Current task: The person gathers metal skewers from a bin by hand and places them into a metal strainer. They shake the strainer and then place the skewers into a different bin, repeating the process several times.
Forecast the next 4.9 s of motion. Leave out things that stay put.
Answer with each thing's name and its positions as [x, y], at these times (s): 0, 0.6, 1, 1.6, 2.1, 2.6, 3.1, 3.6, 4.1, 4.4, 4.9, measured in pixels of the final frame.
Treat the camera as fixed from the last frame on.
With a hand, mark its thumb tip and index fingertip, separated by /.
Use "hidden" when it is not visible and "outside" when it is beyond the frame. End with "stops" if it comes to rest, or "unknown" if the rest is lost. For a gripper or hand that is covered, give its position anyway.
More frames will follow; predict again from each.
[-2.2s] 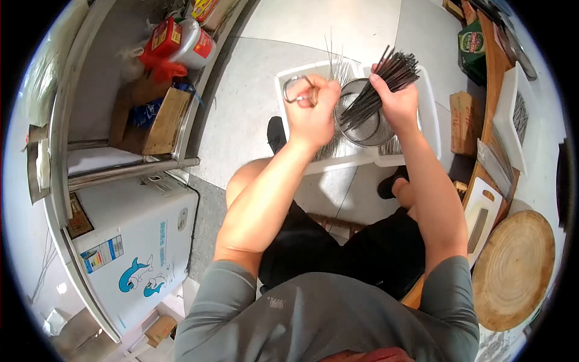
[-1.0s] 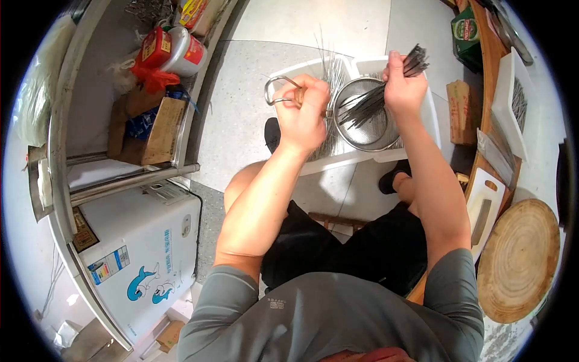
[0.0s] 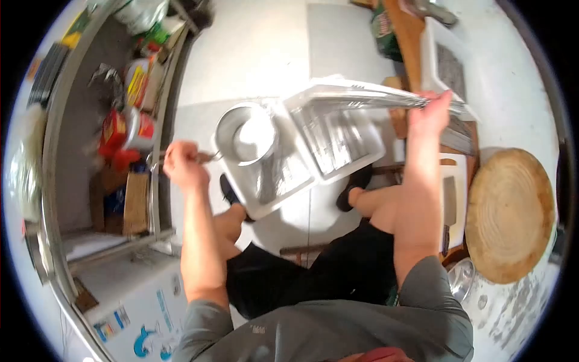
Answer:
metal mesh strainer with wooden handle: [246, 135] [261, 124] [265, 118] [206, 102] [172, 136] [162, 140] [166, 141] [179, 138] [179, 136] [175, 138] [165, 142]
bundle of metal skewers: [389, 100] [503, 76] [469, 66] hidden hidden hidden hidden hidden hidden hidden hidden
left hand: [180, 143]/[187, 154] [191, 128]/[198, 142] [200, 118]/[204, 134] [131, 147]/[146, 153] [115, 185]/[130, 187] [110, 191]/[128, 193] [108, 195]/[125, 196] [115, 176]/[129, 183] [116, 175]/[132, 183] [116, 178]/[134, 184] [120, 179]/[138, 186]
right hand: [451, 95]/[433, 93] [532, 74]/[524, 77] [483, 38]/[481, 46] [424, 27]/[427, 25] [284, 173]/[289, 168] [288, 190]/[293, 192] [262, 160]/[281, 145] [250, 136]/[269, 120] [258, 124]/[266, 122] [259, 123]/[264, 122] [263, 123]/[266, 119]

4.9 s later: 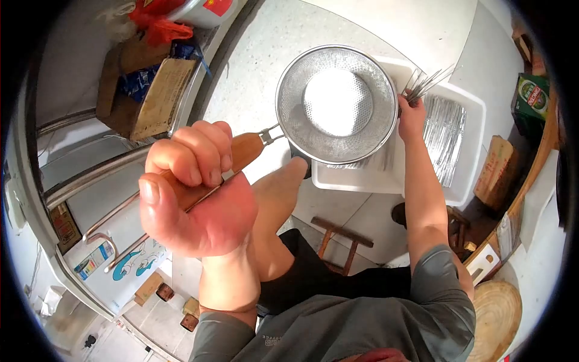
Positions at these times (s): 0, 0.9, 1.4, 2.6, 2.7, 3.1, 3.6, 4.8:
metal mesh strainer with wooden handle: [337, 105] [330, 92] [299, 75] [260, 80] [268, 82] [325, 95] [365, 89] [358, 98]
left hand: [136, 190]/[193, 190] [117, 176]/[168, 184] [106, 176]/[148, 179] [99, 187]/[136, 188] [99, 187]/[136, 188] [111, 192]/[159, 198] [164, 136]/[218, 157] [194, 117]/[225, 151]
right hand: [400, 96]/[404, 91] [376, 112]/[396, 115] [388, 89]/[390, 92] [388, 85]/[388, 88] [382, 103]/[385, 105] [420, 150]/[427, 150] [450, 155]/[453, 155] [426, 140]/[449, 132]

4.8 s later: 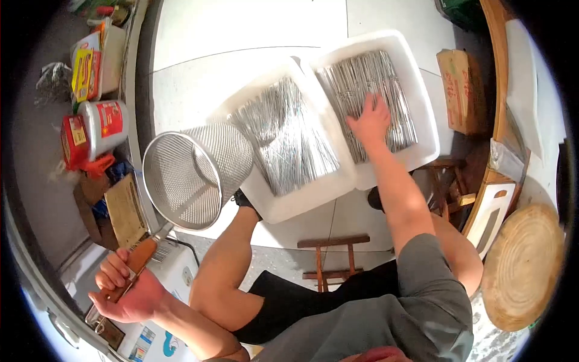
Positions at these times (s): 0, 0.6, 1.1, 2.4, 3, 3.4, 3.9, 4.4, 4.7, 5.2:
metal mesh strainer with wooden handle: [190, 177] [200, 171] [201, 171] [183, 206] [191, 255] [241, 278] [232, 293] [237, 298] [234, 301] [230, 302]
bundle of metal skewers: hidden hidden hidden [384, 117] [416, 121] [364, 127] [293, 145] [306, 152] [295, 162] [290, 156]
left hand: [91, 291]/[113, 290] [91, 284]/[116, 287] [91, 281]/[117, 284] [92, 278]/[119, 277] [122, 244]/[139, 251] [183, 244]/[195, 258] [190, 260]/[201, 276] [197, 274]/[206, 280] [200, 278]/[205, 286] [182, 281]/[188, 283]
right hand: [352, 117]/[372, 92] [346, 120]/[357, 96] [353, 113]/[373, 99] [375, 107]/[375, 101] [421, 105]/[420, 94] [370, 101]/[383, 84] [272, 165]/[289, 148] [290, 172]/[301, 154] [284, 180]/[299, 156] [294, 171]/[312, 152]

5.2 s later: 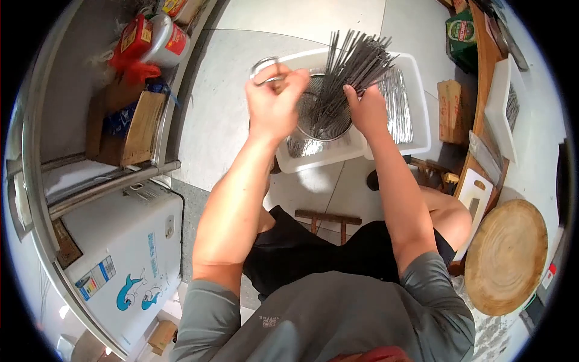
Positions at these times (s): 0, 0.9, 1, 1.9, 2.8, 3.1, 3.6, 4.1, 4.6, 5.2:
metal mesh strainer with wooden handle: [324, 109] [342, 90] [339, 88] [334, 118] [301, 97] [294, 95] [288, 96] [288, 105] [317, 126] [304, 132]
bundle of metal skewers: [348, 81] [369, 68] [369, 67] [361, 66] [356, 61] [362, 43] [363, 38] [349, 57] [349, 65] [343, 36]
left hand: [304, 73]/[299, 84] [348, 100]/[342, 110] [349, 103]/[340, 113] [332, 93]/[311, 107] [271, 58]/[270, 77] [258, 57]/[261, 80] [228, 49]/[243, 74] [255, 58]/[248, 92] [285, 67]/[274, 102] [305, 71]/[297, 94]
right hand: [349, 90]/[361, 84] [344, 63]/[400, 72] [349, 61]/[391, 69] [347, 56]/[365, 51] [356, 21]/[357, 31] outside/[368, 5] outside [344, 12]/[347, 21] [335, 61]/[355, 48] [308, 43]/[365, 26]

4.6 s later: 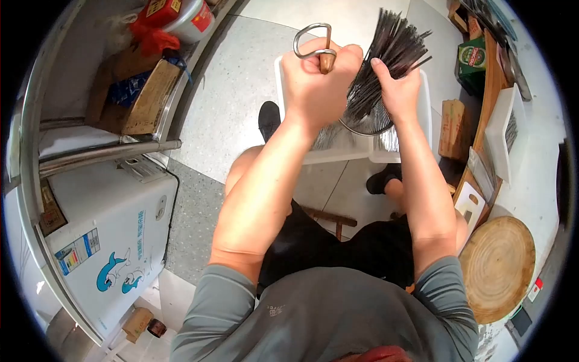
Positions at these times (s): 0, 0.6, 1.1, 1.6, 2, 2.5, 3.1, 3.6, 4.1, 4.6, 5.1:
metal mesh strainer with wooden handle: [368, 105] [355, 109] [353, 85] [364, 97] [353, 79] [358, 88] [400, 65] [394, 112] [386, 106] [376, 102] [373, 99]
bundle of metal skewers: [384, 66] [380, 40] [384, 70] [380, 37] [386, 61] [377, 51] [454, 57] [423, 85] [405, 86] [394, 79] [399, 76]
left hand: [349, 49]/[333, 76] [367, 57]/[355, 75] [346, 47]/[327, 69] [363, 62]/[341, 77] [341, 49]/[323, 70] [349, 56]/[330, 72] [340, 64]/[334, 77] [363, 63]/[358, 82] [373, 63]/[362, 81] [366, 61]/[351, 81] [347, 79]/[357, 70]
right hand: [374, 59]/[390, 52] [349, 39]/[400, 36] [384, 44]/[397, 47] [362, 29]/[375, 30] [383, 38]/[390, 37] [365, 29]/[368, 37] [471, 27]/[469, 34] [426, 55]/[427, 64] [406, 58]/[410, 64] [390, 62]/[397, 55] [390, 57]/[390, 65]

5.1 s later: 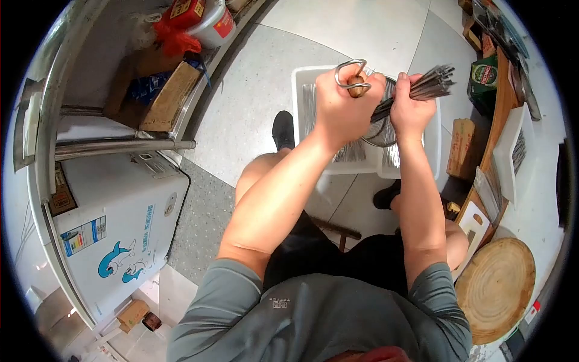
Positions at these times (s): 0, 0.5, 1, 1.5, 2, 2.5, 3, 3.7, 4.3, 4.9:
metal mesh strainer with wooden handle: [380, 116] [385, 127] [394, 126] [392, 135] [388, 121] [390, 130] [399, 134] [408, 126] [406, 119] [389, 113]
bundle of metal skewers: [407, 94] [405, 91] [407, 97] [407, 93] [406, 101] [407, 101] [413, 110] [414, 109] [416, 110] [415, 103]
left hand: [357, 96]/[366, 88] [380, 89]/[364, 106] [382, 90]/[378, 104] [379, 101]/[379, 108] [376, 80]/[364, 97] [384, 92]/[373, 102] [390, 104]/[382, 109] [388, 87]/[380, 102] [385, 83]/[378, 97] [375, 77]/[361, 96]
right hand: [400, 75]/[399, 84] [396, 82]/[405, 79] [407, 74]/[411, 78] [403, 71]/[420, 74] [409, 80]/[421, 77] [413, 74]/[413, 78] [424, 85]/[427, 87] [417, 85]/[418, 85] [420, 89]/[423, 89] [425, 77]/[423, 84]

